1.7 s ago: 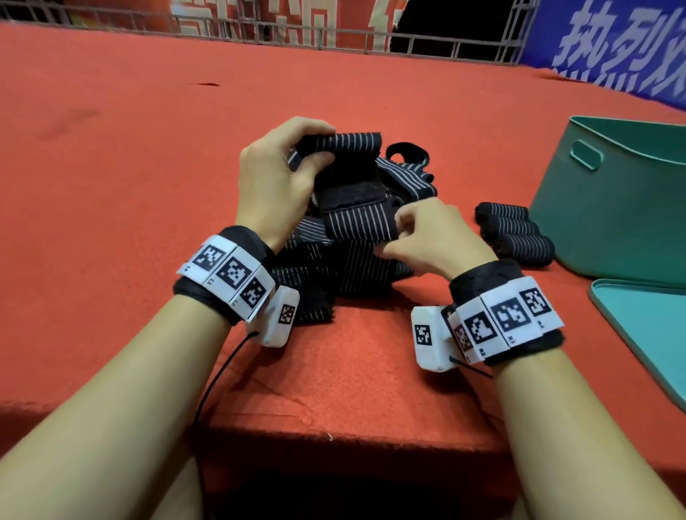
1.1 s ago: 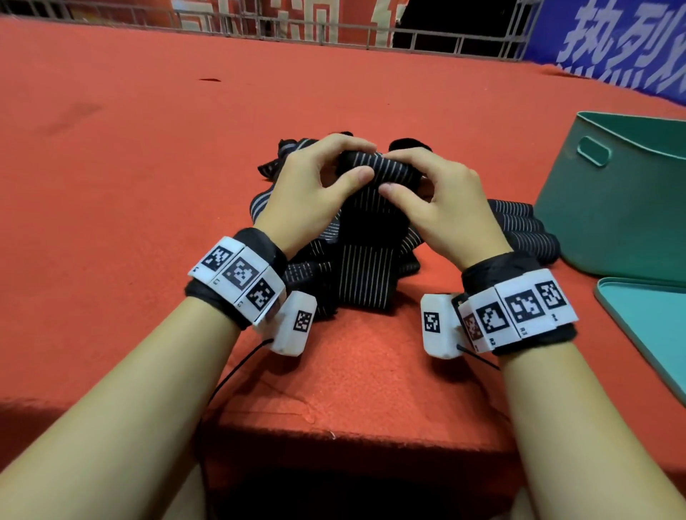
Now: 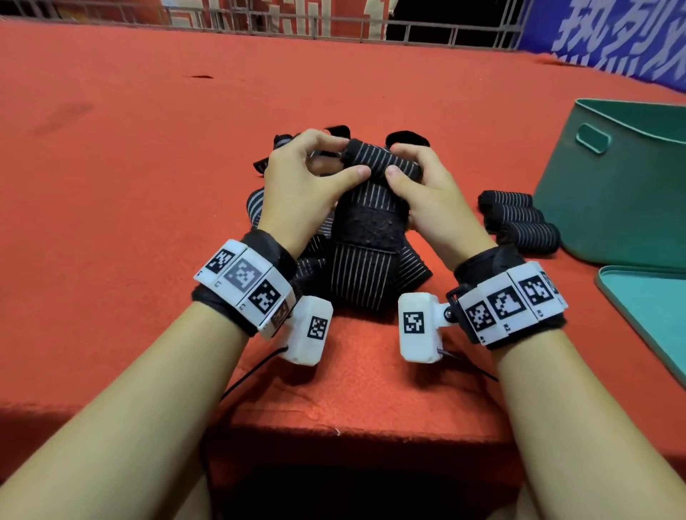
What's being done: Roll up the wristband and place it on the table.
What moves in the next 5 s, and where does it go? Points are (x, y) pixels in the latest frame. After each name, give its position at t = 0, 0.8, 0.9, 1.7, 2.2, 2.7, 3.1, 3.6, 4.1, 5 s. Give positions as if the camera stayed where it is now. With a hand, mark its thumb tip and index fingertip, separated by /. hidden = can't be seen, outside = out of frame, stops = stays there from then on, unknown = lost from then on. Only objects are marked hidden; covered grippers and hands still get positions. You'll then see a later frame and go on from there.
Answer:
black pinstriped wristband: (371, 218) (378, 232) (376, 231) (368, 238) (368, 242) (367, 239) (368, 236) (369, 223) stops
left hand: (365, 169)/(350, 152) (366, 170)/(366, 182) (364, 171)/(369, 176) (362, 199)/(372, 170) (356, 214)/(362, 193) (369, 199)/(371, 183) (368, 206)/(371, 181) (359, 203)/(358, 181) (359, 171)/(362, 164) (356, 193)/(359, 167)
right hand: (382, 166)/(384, 148) (385, 196)/(377, 174) (386, 199)/(377, 176) (377, 204)/(376, 181) (385, 220)/(370, 184) (374, 221)/(368, 184) (382, 201)/(374, 179) (378, 200)/(379, 175) (380, 182)/(378, 168) (373, 192)/(396, 151)

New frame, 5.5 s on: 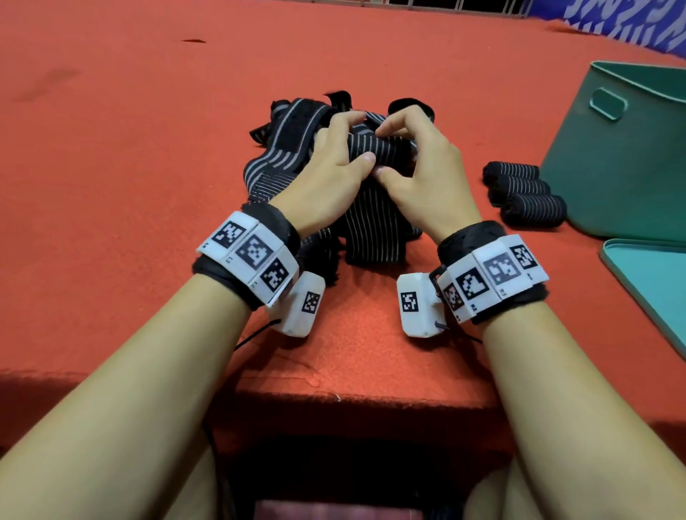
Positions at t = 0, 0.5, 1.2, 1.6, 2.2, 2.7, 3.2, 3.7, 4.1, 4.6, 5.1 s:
black pinstriped wristband: (374, 193) (365, 193) (361, 183) (368, 188) (380, 183) (377, 179) (385, 161) (374, 166) (374, 176) (380, 160) (454, 167)
left hand: (369, 153)/(365, 122) (360, 171)/(366, 142) (361, 145)/(348, 127) (382, 119)/(368, 138) (380, 144)/(368, 125) (372, 165)/(367, 155) (373, 149)/(374, 143) (372, 142)/(390, 149) (379, 158)/(396, 158) (383, 160)/(381, 165) (453, 170)/(439, 167)
right hand: (381, 170)/(381, 135) (381, 177)/(368, 150) (374, 172)/(374, 129) (393, 169)/(371, 128) (387, 148)/(380, 132) (388, 170)/(389, 139) (405, 130)/(394, 133) (398, 143)/(393, 124) (371, 156)/(377, 140) (394, 183)/(397, 153) (475, 160)/(470, 147)

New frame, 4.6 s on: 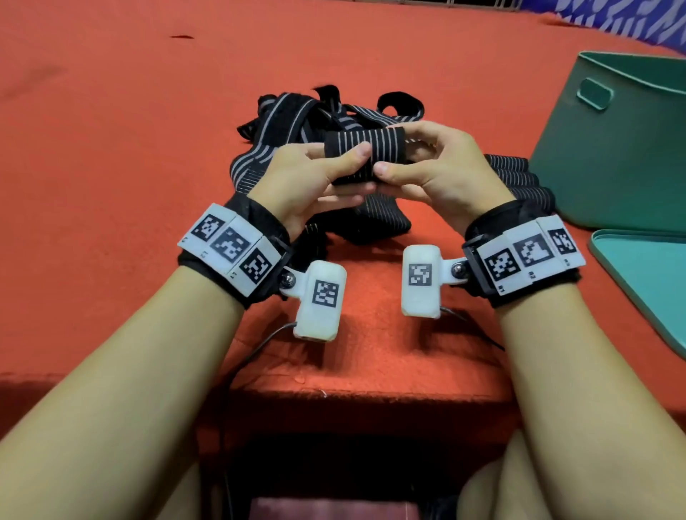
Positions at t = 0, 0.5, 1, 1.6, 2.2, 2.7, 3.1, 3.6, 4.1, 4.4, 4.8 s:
black pinstriped wristband: (364, 153) (439, 159) (523, 203) (542, 225) (529, 223) (539, 219) stops
black pinstriped wristband: (370, 218) (370, 218) (370, 218) (370, 218) (370, 218) (370, 218) (344, 201) (346, 192) (345, 189) (334, 164) (355, 195)
left hand: (367, 153)/(366, 158) (439, 163)/(425, 159) (517, 206)/(502, 208) (541, 212)/(517, 212) (486, 160)/(488, 192) (326, 81)/(325, 120) (338, 197)/(321, 188) (334, 189)/(328, 195) (322, 195)/(320, 193) (280, 135)/(286, 142) (357, 161)/(355, 163)
right hand: (380, 176)/(383, 146) (461, 152)/(455, 139) (540, 207)/(556, 195) (551, 204)/(549, 211) (538, 221)/(539, 211) (407, 208)/(428, 179) (322, 242)/(367, 198) (339, 205)/(368, 198) (361, 185)/(374, 190) (362, 162)/(380, 185) (389, 150)/(366, 171)

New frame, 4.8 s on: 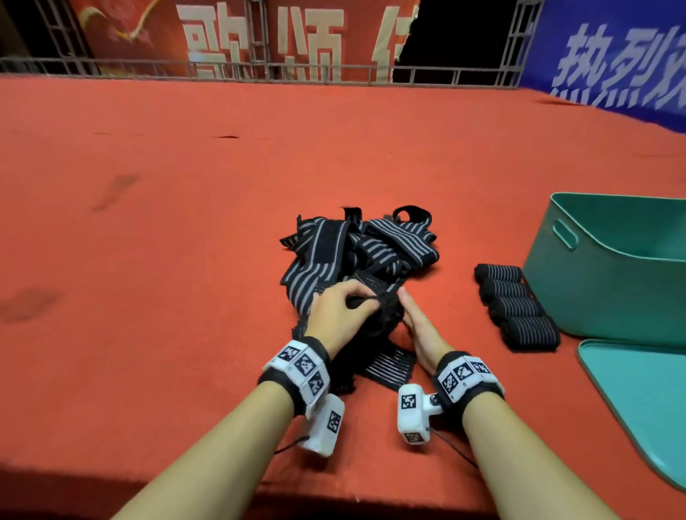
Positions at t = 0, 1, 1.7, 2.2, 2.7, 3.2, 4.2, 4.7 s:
black pinstriped wristband: (377, 327) (399, 348) (424, 343) (432, 348) (415, 352) (435, 351) (402, 329) (402, 336)
left hand: (378, 302)/(377, 301) (337, 279)/(327, 300) (322, 287)/(325, 292) (342, 294)/(347, 296) (369, 330)/(329, 324) (351, 329)/(355, 326) (388, 306)/(395, 255) (362, 271)/(373, 275)
right hand: (402, 285)/(385, 289) (407, 319)/(422, 298) (431, 320)/(458, 315) (456, 331)/(486, 320) (425, 356)/(456, 314) (444, 309)/(441, 319) (401, 279)/(399, 269) (426, 276)/(435, 283)

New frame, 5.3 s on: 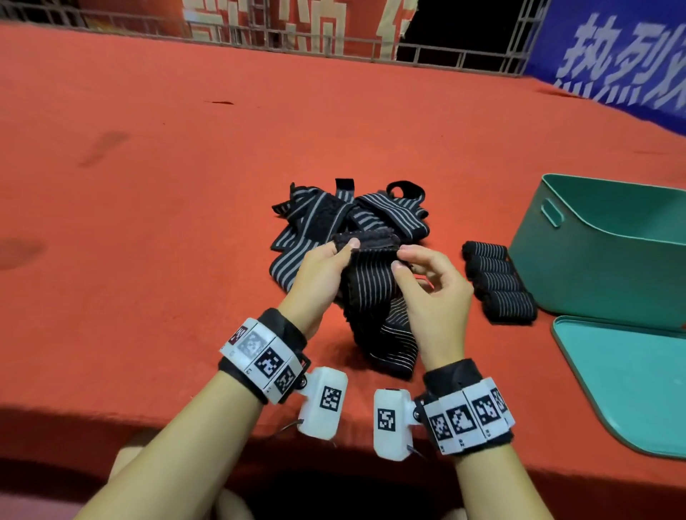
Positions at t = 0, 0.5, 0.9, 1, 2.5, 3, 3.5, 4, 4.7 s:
black pinstriped wristband: (375, 298) (375, 299) (375, 303) (375, 304) (361, 296) (361, 336) (357, 347) (357, 348) (364, 343)
left hand: (355, 237)/(370, 252) (351, 241)/(373, 243) (343, 251)/(380, 251) (344, 250)/(381, 255) (358, 218)/(368, 220) (357, 283)/(366, 273) (356, 284)/(364, 297) (343, 307)/(351, 303) (350, 293)/(361, 290)
right hand: (397, 267)/(400, 255) (391, 259)/(395, 256) (393, 259)/(399, 255) (391, 260)/(397, 257) (382, 260)/(383, 251) (381, 289)/(380, 278) (371, 311)/(369, 296) (371, 308)/(370, 299) (385, 283)/(374, 289)

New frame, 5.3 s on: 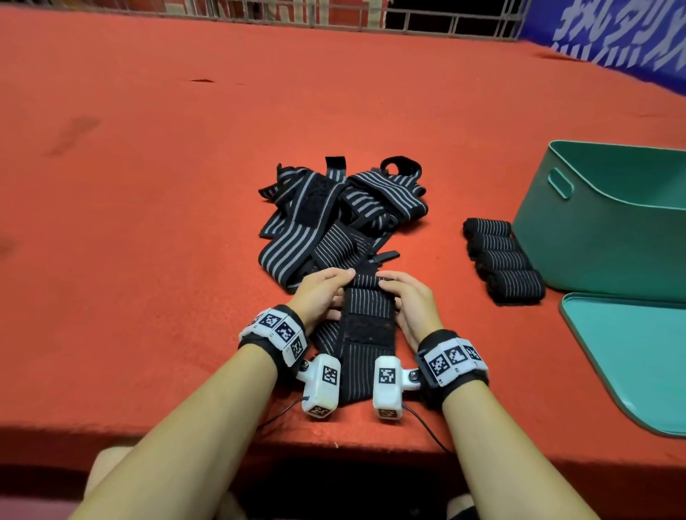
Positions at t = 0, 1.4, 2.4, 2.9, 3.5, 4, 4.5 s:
black pinstriped wristband: (367, 327) (367, 316) (359, 303) (357, 300) (357, 311) (351, 307) (360, 310)
left hand: (354, 269)/(360, 280) (346, 275)/(349, 278) (345, 248)/(351, 252) (345, 253)/(351, 248) (350, 256)/(361, 274) (344, 269)/(349, 270) (357, 266)/(351, 269)
right hand: (381, 284)/(374, 276) (379, 288)/(375, 277) (373, 288)/(369, 281) (369, 282)/(376, 281) (375, 280)/(368, 275) (382, 265)/(365, 272) (379, 278)/(365, 282)

